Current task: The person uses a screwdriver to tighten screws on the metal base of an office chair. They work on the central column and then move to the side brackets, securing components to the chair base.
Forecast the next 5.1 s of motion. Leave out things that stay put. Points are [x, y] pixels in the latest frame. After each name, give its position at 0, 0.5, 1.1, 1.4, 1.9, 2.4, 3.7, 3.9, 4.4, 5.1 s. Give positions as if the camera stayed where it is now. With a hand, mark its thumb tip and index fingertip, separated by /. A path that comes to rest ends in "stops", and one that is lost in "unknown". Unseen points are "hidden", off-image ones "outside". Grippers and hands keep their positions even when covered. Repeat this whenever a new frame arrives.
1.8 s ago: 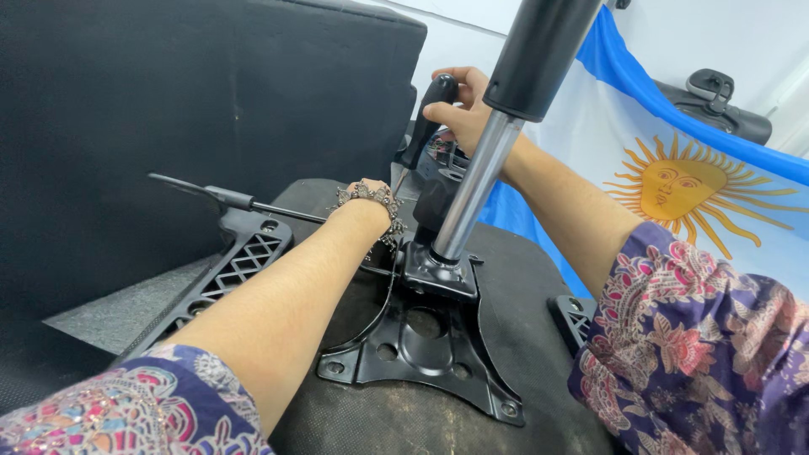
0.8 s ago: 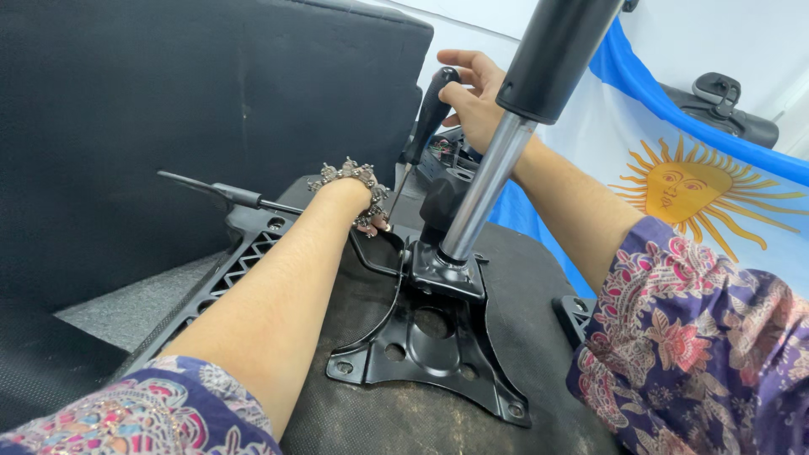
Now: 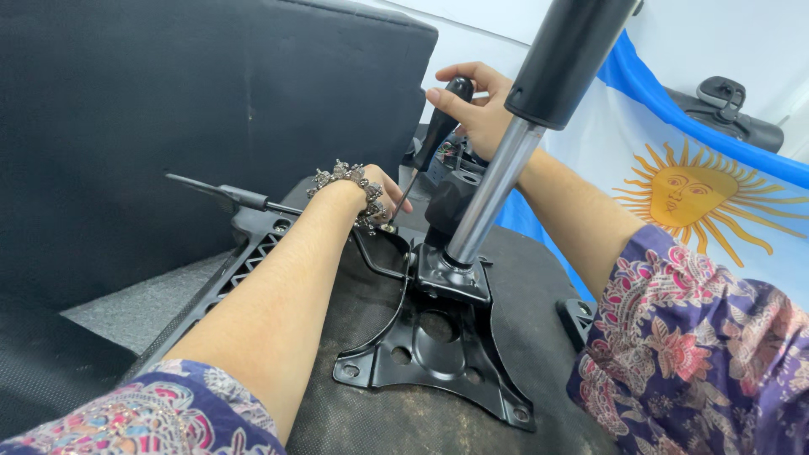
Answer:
black-handled screwdriver: [430, 143] [429, 141] [423, 142] [426, 142] [430, 141] [424, 147] [425, 146] [426, 146] [449, 125] [446, 132]
left hand: [391, 216]/[404, 214] [416, 191]/[411, 188] [412, 193]/[407, 184] [416, 195]/[403, 186] [406, 206]/[401, 201] [406, 211]/[402, 206] unknown
right hand: [436, 98]/[445, 80] [438, 98]/[442, 76] [442, 102]/[437, 76] [429, 95]/[447, 69] [445, 97]/[436, 78] [429, 96]/[438, 81] [446, 101]/[432, 77] [433, 107]/[436, 83] [458, 87]/[480, 56] [457, 94]/[475, 64]

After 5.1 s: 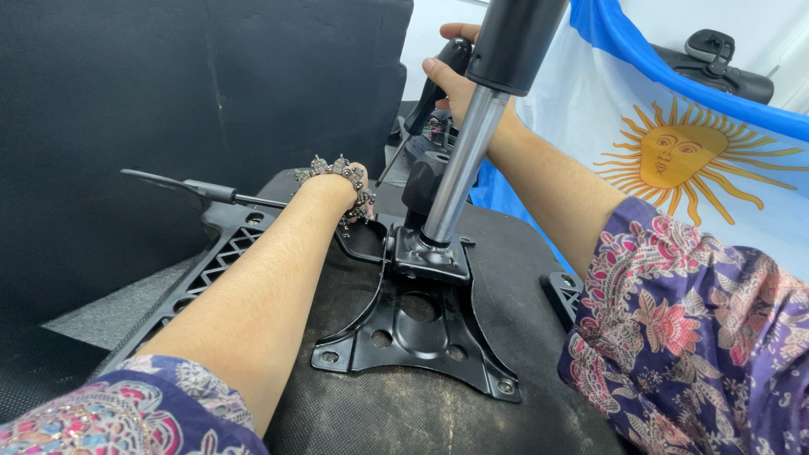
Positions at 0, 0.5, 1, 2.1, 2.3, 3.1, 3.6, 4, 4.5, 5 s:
right hand: [430, 66]/[448, 33] [428, 65]/[446, 33] [429, 69]/[445, 39] [428, 77]/[441, 53] [428, 76]/[441, 52] [430, 75]/[442, 50] [429, 70]/[446, 47] stops

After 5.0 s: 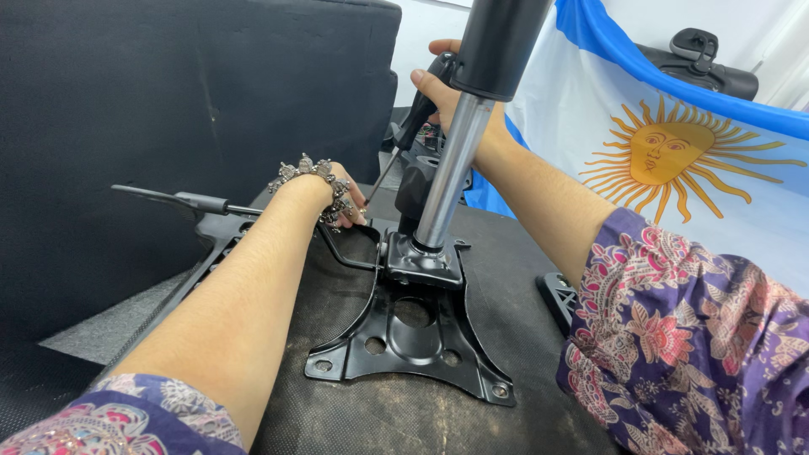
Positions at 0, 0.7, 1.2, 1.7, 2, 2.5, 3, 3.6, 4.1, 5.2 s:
black-handled screwdriver: [412, 123] [396, 121] [393, 123] [399, 122] [395, 122] [397, 121] [421, 112] [460, 204] [461, 219] [460, 217]
right hand: [417, 76]/[433, 51] [397, 87]/[409, 44] [399, 85]/[410, 52] [394, 89]/[412, 53] [405, 72]/[410, 36] [408, 81]/[412, 39] [426, 65]/[450, 38] [496, 193]/[490, 206] [486, 212]/[480, 220] [483, 208]/[478, 217]

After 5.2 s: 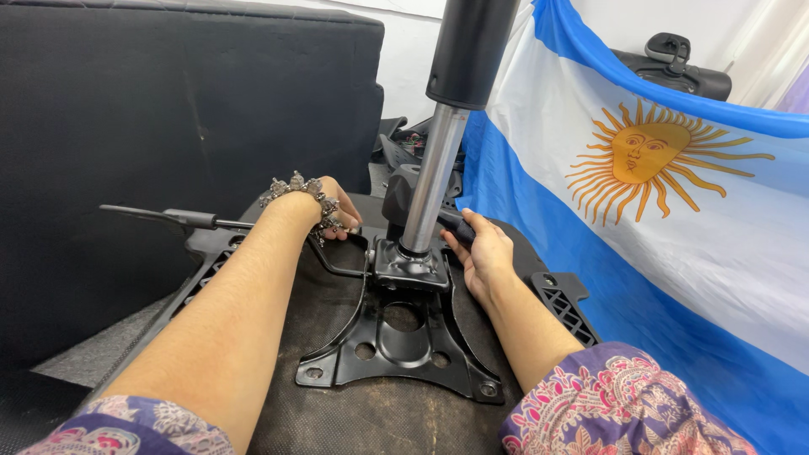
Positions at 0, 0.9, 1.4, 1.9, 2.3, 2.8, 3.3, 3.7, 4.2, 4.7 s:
black-handled screwdriver: [446, 219] [471, 188] [399, 140] [399, 138] [398, 138] [391, 134] [388, 131] [380, 127] [371, 111] [403, 151]
left hand: [360, 227]/[356, 221] [350, 226]/[354, 216] [349, 223]/[351, 217] [350, 228]/[348, 223] [354, 227]/[353, 225] [353, 232]/[351, 222] [351, 232]/[338, 212] [350, 228]/[341, 216] [362, 215]/[332, 202] [349, 179]/[338, 196]
right hand: [468, 209]/[464, 219] [490, 161]/[498, 168] [396, 107]/[408, 91] [400, 104]/[411, 92] [398, 102]/[409, 86] [386, 90]/[409, 95] [387, 88]/[382, 67] [378, 84]/[387, 55] [369, 65]/[382, 46] [415, 104]/[424, 100]

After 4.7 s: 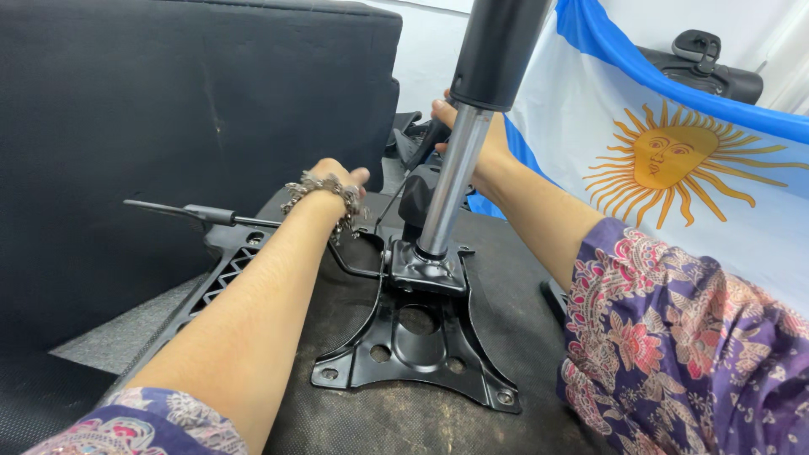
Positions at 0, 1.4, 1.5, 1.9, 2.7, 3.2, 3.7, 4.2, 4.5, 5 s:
black-handled screwdriver: [422, 152] [440, 143] [444, 138] [453, 149] [391, 344] [218, 336] [289, 308] [311, 209] [228, 208] [230, 198]
left hand: [366, 178]/[355, 195] [385, 236]/[355, 218] [377, 235]/[347, 220] [370, 178]/[361, 177] [214, 302]/[235, 273] [172, 331]/[225, 275] [216, 400]/[210, 280] [216, 403]/[202, 324] [211, 403]/[201, 323] [213, 405]/[175, 303]
right hand: [436, 104]/[445, 100] [497, 122]/[486, 138] [505, 127]/[493, 144] [504, 142]/[494, 154] [390, 378]/[391, 314] [286, 390]/[284, 304] [331, 307]/[346, 278] [347, 113]/[385, 92] [170, 99]/[259, 57] [181, 107]/[262, 70]

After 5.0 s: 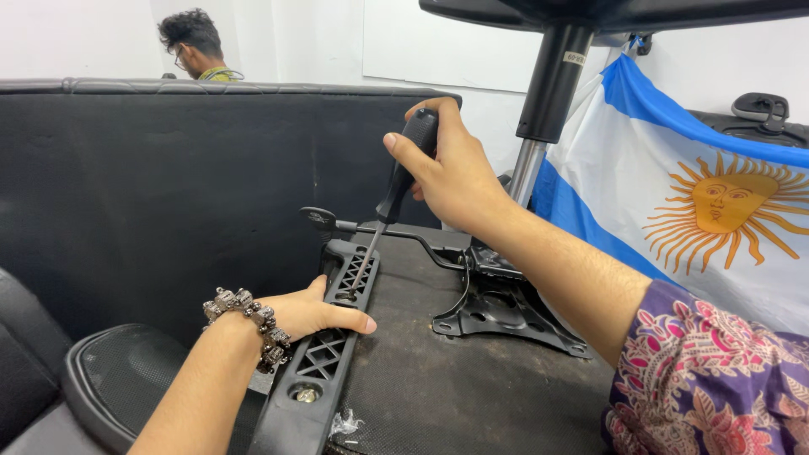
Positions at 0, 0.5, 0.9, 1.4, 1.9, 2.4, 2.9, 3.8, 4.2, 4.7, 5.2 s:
black-handled screwdriver: [396, 190] [389, 195] [386, 194] [381, 191] [392, 191] [385, 192] [379, 193] stops
left hand: [370, 328]/[323, 283] [370, 330]/[327, 277] [364, 334]/[332, 284] [369, 333]/[334, 281] [373, 331]/[360, 266] [371, 329]/[363, 270] [368, 329]/[328, 265] [371, 328]/[338, 287] stops
right hand: [388, 139]/[414, 123] [381, 140]/[399, 124] [381, 147]/[389, 127] [364, 113]/[390, 135] [381, 117]/[403, 137] [369, 128]/[389, 144] [373, 153]/[375, 124] [380, 165]/[374, 150] [347, 155]/[397, 147] [355, 160]/[404, 148] [352, 153]/[403, 146]

